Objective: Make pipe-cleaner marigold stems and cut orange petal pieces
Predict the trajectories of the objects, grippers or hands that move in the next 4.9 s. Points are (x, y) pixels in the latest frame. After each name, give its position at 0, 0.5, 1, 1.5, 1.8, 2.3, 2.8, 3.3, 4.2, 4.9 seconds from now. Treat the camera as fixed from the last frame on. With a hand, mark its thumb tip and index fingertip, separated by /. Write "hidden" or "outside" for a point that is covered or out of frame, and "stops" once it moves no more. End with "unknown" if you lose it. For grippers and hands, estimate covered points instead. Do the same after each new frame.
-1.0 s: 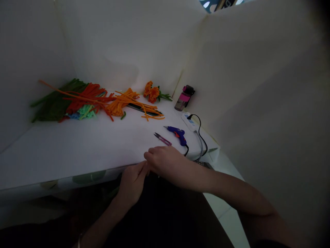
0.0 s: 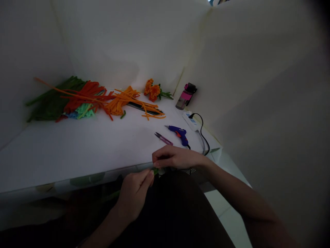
orange pipe-cleaner marigold with green stem: (114, 195) (107, 193) (105, 188) (109, 186) (109, 187) (148, 165) (148, 164) (146, 172) (139, 232) (151, 183)
left hand: (153, 171)/(148, 188) (145, 163)/(145, 170) (142, 162)/(144, 163) (144, 165)/(147, 162) (143, 166)/(145, 175) (148, 164)/(146, 181) (147, 164)/(148, 179) (146, 163)/(152, 176) (156, 187)/(163, 195) (153, 187)/(152, 210)
right hand: (155, 166)/(161, 170) (149, 162)/(149, 164) (146, 156)/(147, 162) (146, 159)/(149, 164) (149, 163)/(150, 164) (151, 166)/(152, 168) (151, 168)/(151, 167) (152, 164)/(152, 166) (158, 186)/(156, 182) (152, 187)/(153, 186)

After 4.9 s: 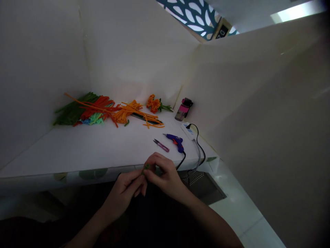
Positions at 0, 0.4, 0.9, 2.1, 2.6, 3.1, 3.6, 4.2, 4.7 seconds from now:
orange pipe-cleaner marigold with green stem: (144, 171) (145, 166) (145, 165) (146, 168) (135, 195) (94, 198) (122, 163) (144, 144) (142, 144)
left hand: (146, 174)/(144, 193) (144, 171)/(144, 187) (145, 171)/(144, 186) (145, 170)/(146, 182) (146, 170)/(143, 182) (143, 198)/(150, 208) (139, 225)/(139, 226) (134, 162)/(136, 160) (141, 168)/(143, 175)
right hand: (144, 172)/(146, 172) (144, 170)/(144, 168) (143, 169)/(145, 169) (148, 156)/(145, 160) (150, 154)/(146, 158) (163, 194)/(155, 190) (132, 184)/(127, 182) (144, 157)/(145, 155) (140, 157)/(141, 153)

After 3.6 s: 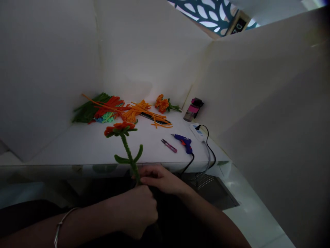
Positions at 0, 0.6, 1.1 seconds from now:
orange pipe-cleaner marigold with green stem: (131, 161) (152, 143) (150, 143)
left hand: (146, 221)/(145, 221) (142, 160)/(144, 158) (148, 166)/(151, 173)
right hand: (140, 180)/(135, 178) (152, 155)/(153, 154) (148, 155)/(149, 152)

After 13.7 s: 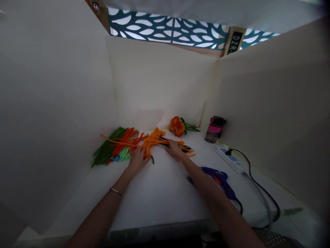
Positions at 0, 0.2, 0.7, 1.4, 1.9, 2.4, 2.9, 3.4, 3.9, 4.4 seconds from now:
bunch of short orange pipe-cleaner pieces: (185, 149) (185, 149) (181, 149) (184, 142) (169, 159) (166, 180) (166, 182) (168, 181) (170, 178) (170, 177)
long orange pipe cleaner: hidden hidden hidden hidden (162, 146) (163, 154) (166, 150) (188, 127) (197, 143) (197, 143)
left hand: (149, 156)/(147, 149) (147, 158)/(146, 151) (147, 158)/(146, 151) (150, 158)/(152, 153) (161, 170)/(163, 159) (155, 171)/(160, 169) (161, 168)/(163, 164) (165, 189)/(168, 168) (161, 182)/(169, 177) (160, 179)/(167, 178)
right hand: (167, 146)/(168, 141) (165, 146)/(165, 141) (179, 145)/(177, 142) (183, 149)/(183, 147) (168, 163)/(164, 164) (170, 169)/(167, 170) (168, 162)/(167, 163) (193, 131)/(192, 130) (177, 146)/(177, 143) (176, 138)/(176, 135)

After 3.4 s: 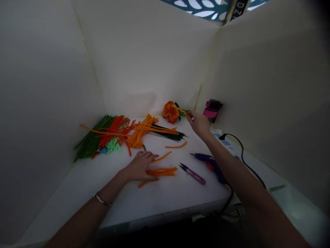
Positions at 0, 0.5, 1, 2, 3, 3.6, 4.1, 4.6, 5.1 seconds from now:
bunch of short orange pipe-cleaner pieces: (160, 172) (163, 168) (163, 166) (162, 164) (154, 169) (158, 168) (157, 168) stops
long orange pipe cleaner: (183, 112) (192, 130) stops
short curved orange pipe-cleaner piece: (176, 147) (176, 147) (176, 147) (172, 147) (155, 178) (158, 176) (157, 180) stops
small orange pipe-cleaner petal: hidden hidden hidden (158, 146) (150, 153) stops
small orange pipe-cleaner petal: hidden hidden hidden (165, 142) (162, 148) stops
left hand: (158, 180)/(160, 158) (153, 174)/(161, 168) (152, 170)/(159, 168) (155, 164)/(158, 163) (151, 157)/(151, 156) (147, 178)/(148, 178) (148, 168)/(149, 169) (147, 167)/(149, 169) (151, 164)/(152, 164)
right hand: (188, 116)/(187, 116) (171, 133)/(171, 130) (169, 125)/(170, 122) (164, 141)/(163, 138) (160, 175)/(158, 174) (169, 174)/(169, 176) (164, 170)/(164, 171) stops

